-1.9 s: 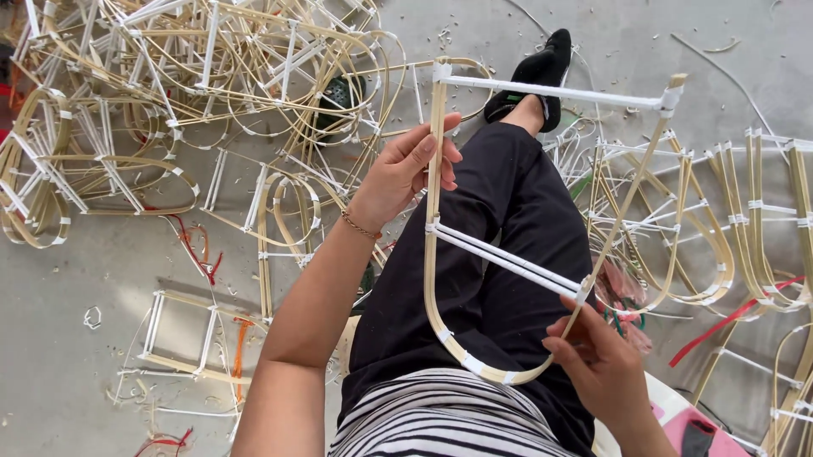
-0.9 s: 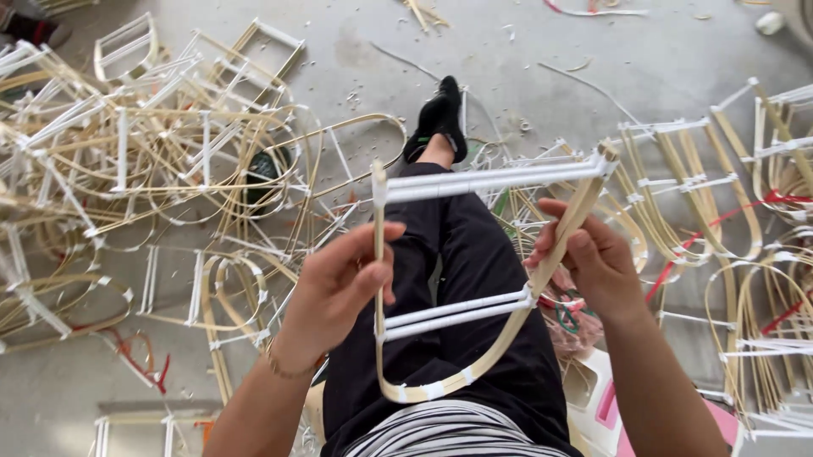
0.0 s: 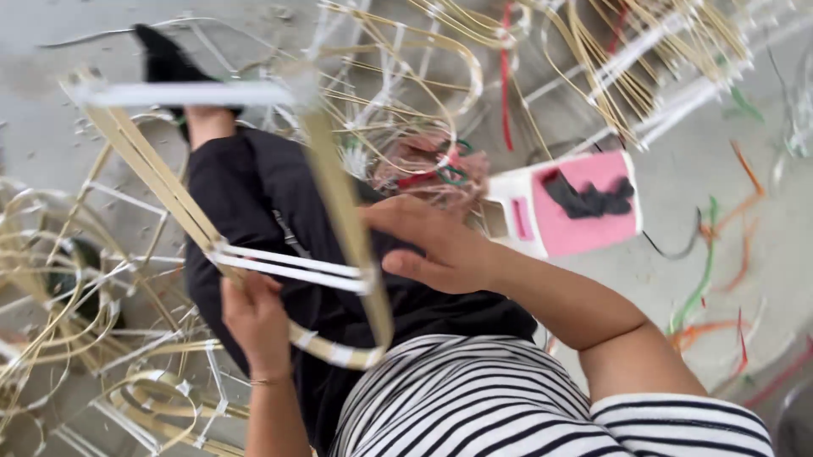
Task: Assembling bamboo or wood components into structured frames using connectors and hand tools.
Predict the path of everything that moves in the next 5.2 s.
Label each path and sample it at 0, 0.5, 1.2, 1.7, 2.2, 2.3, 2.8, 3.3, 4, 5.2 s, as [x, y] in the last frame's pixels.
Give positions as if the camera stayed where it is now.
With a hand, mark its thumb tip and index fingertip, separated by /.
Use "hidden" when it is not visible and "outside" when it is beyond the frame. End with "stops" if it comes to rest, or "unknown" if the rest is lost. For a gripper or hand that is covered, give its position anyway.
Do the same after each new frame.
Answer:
U-shaped bamboo frame with white crossbars: [260, 228] [238, 279] [327, 273] [339, 186] [311, 158] [321, 165] [274, 181] [320, 131] [313, 174] [325, 216]
dark gray work glove: [588, 197] [530, 209] [290, 218] [279, 139] [299, 279] [296, 218] [278, 296] [275, 265] [258, 254] [248, 132]
left hand: [254, 272]/[263, 281] [300, 288]/[319, 294] [326, 320]/[330, 309] [304, 340]/[309, 306] [298, 309]/[302, 280] [296, 321]/[288, 281] [312, 320]/[307, 291] [256, 338]/[196, 305] [313, 324]/[314, 287] [331, 360]/[336, 322]
right hand: [390, 240]/[370, 180] [533, 201]/[536, 191] [295, 202]/[290, 187] [272, 142]/[279, 146] [305, 262]/[319, 254] [286, 209]/[303, 198] [294, 290]/[280, 271] [285, 253]/[281, 254] [281, 240]/[277, 219] [285, 109]/[289, 105]

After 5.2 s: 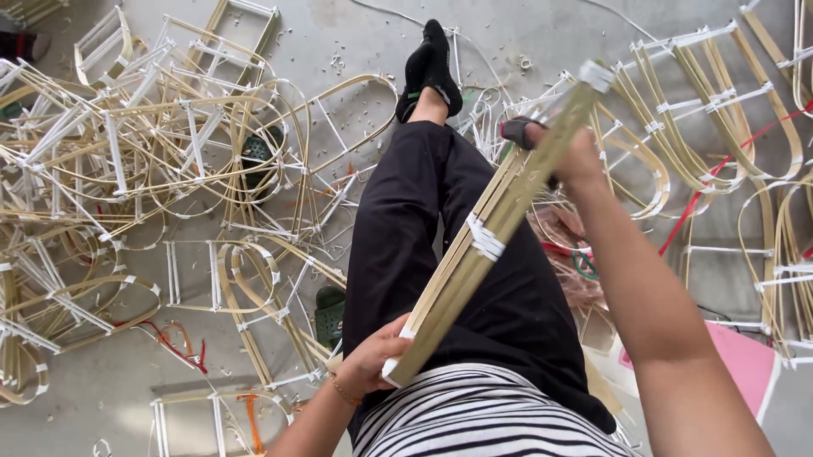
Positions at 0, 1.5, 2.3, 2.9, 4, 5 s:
U-shaped bamboo frame with white crossbars: [597, 159] [553, 177] [461, 182] [440, 213] [453, 251] [409, 341]
dark gray work glove: [523, 137] [668, 367] stops
left hand: [414, 341]/[432, 314] [399, 240]/[385, 214] [378, 199]/[412, 207] [360, 241]/[386, 251] [348, 175]/[369, 153] [445, 244]/[456, 256]
right hand: [528, 132]/[527, 131] [516, 258]/[516, 242] [538, 257]/[513, 251] [503, 272]/[498, 243] [528, 257]/[532, 213] [498, 267]/[498, 223]

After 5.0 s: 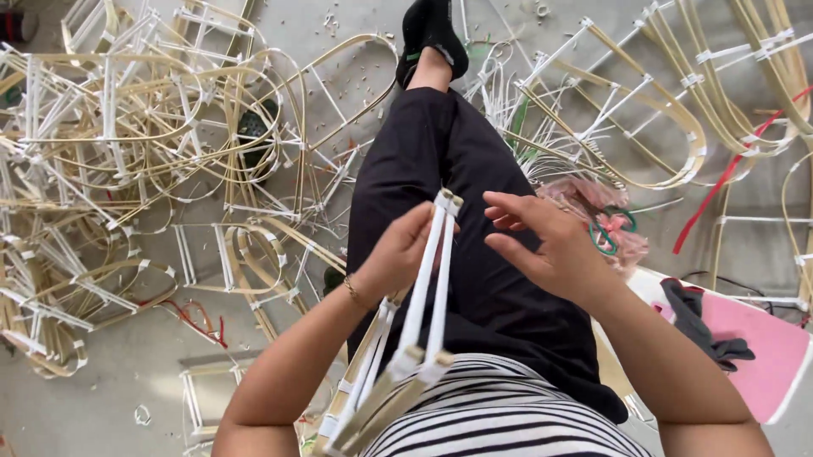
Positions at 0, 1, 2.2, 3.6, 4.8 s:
U-shaped bamboo frame with white crossbars: [394, 336] [407, 344] [341, 308] [386, 319] [416, 374]
left hand: [437, 219]/[450, 230] [418, 205]/[424, 201] [462, 327]/[457, 315] [414, 227]/[426, 238] [438, 249]/[451, 228]
right hand: [492, 242]/[489, 193] [466, 233]/[471, 186] [477, 329]/[497, 355] [557, 220]/[556, 204] [561, 262]/[543, 232]

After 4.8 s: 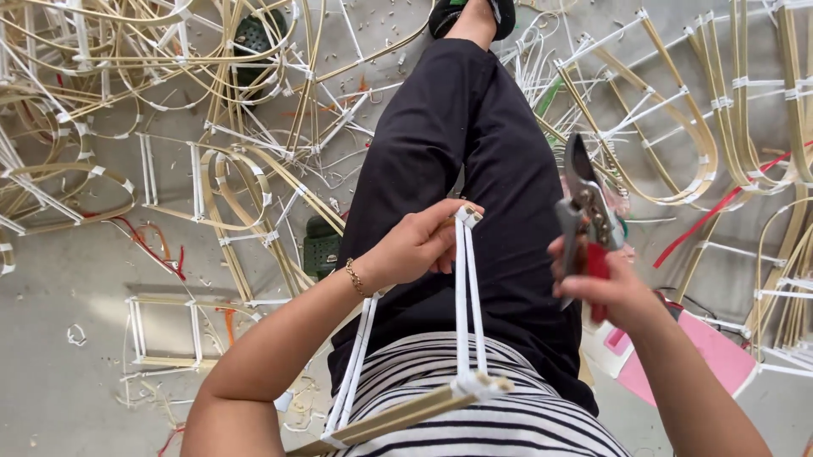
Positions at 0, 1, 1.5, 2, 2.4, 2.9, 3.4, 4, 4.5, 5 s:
U-shaped bamboo frame with white crossbars: [400, 349] [398, 355] [401, 268] [409, 346] [376, 327] [399, 332] [379, 186] [558, 190] [596, 214] [580, 114]
red-handled pruning shears: [587, 228] [504, 252] [577, 186] [549, 202] [511, 287] [524, 269] stops
left hand: [461, 228]/[480, 210] [457, 239]/[469, 238] [410, 158]/[388, 86] [491, 243]/[505, 216] [450, 203]/[451, 220] [476, 232]/[481, 245] [363, 14]/[382, 16] [478, 326]/[473, 292] [474, 351]/[450, 330] [426, 209]/[431, 168]
right hand: [574, 277]/[562, 241] [506, 289]/[502, 251] [525, 237]/[527, 192] [528, 265]/[523, 207] [540, 312]/[537, 255] [492, 222]/[512, 195] [491, 292]/[479, 225] [515, 234]/[497, 205] [503, 250]/[485, 218] [601, 202]/[592, 168]

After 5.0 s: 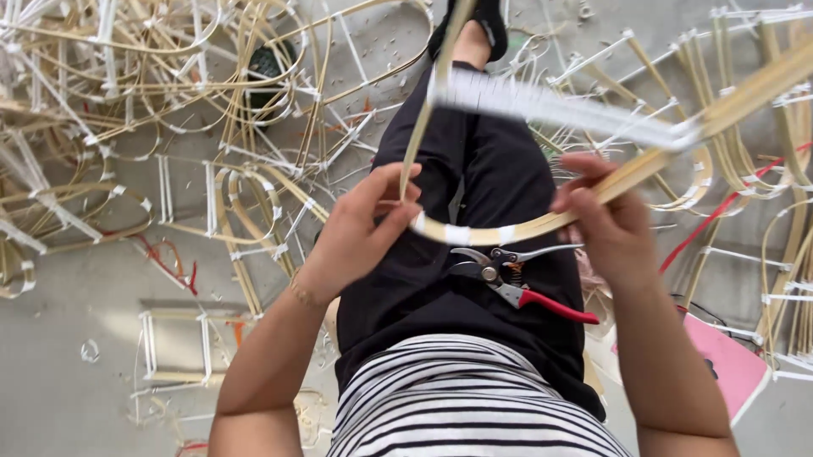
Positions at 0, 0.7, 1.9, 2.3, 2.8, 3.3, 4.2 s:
U-shaped bamboo frame with white crossbars: [553, 114] [395, 47] outside stops
U-shaped bamboo frame with white crossbars: [642, 127] [642, 127] [642, 127] [657, 40] [502, 112] [483, 132] [495, 158]
left hand: [414, 209]/[416, 170] [338, 193]/[349, 172] [414, 154]/[402, 129] [426, 144]/[410, 115] [416, 133]/[402, 99] [403, 173]/[382, 131] [410, 195]/[404, 144]
right hand: [578, 192]/[567, 162] [564, 216]/[591, 141] [592, 163]/[599, 157] [723, 101]/[728, 71] [598, 163]/[582, 128] [543, 139]/[527, 130] [639, 81]/[580, 63]

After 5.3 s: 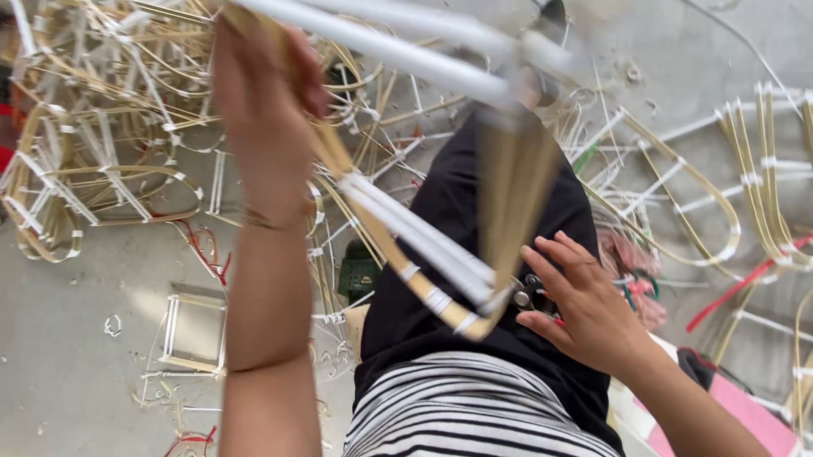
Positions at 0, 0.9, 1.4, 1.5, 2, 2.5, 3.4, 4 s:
U-shaped bamboo frame with white crossbars: [413, 190] [412, 395] [415, 397] [415, 391] [425, 290] [497, 216] [494, 199] [476, 198]
dark gray work glove: [699, 371] [699, 371] [699, 371] [699, 371] [699, 371] [699, 371] [699, 371] [633, 292]
red-handled pruning shears: [536, 298] [546, 311] [536, 307] [531, 304] [574, 265] [591, 246] [594, 301] [593, 293]
left hand: [247, 35]/[298, 46] [491, 282]/[505, 296] [489, 284]/[493, 299] [487, 282]/[487, 300] [443, 157]/[458, 161] [447, 118]/[432, 127] [449, 235]/[468, 228] [474, 262]/[493, 274]
right hand: [523, 319]/[535, 249] [554, 368]/[533, 299] [535, 346]/[523, 283] [530, 339]/[520, 291] [539, 302]/[538, 276] [537, 279]/[539, 257] [592, 315]/[616, 300] [637, 300]/[624, 288]

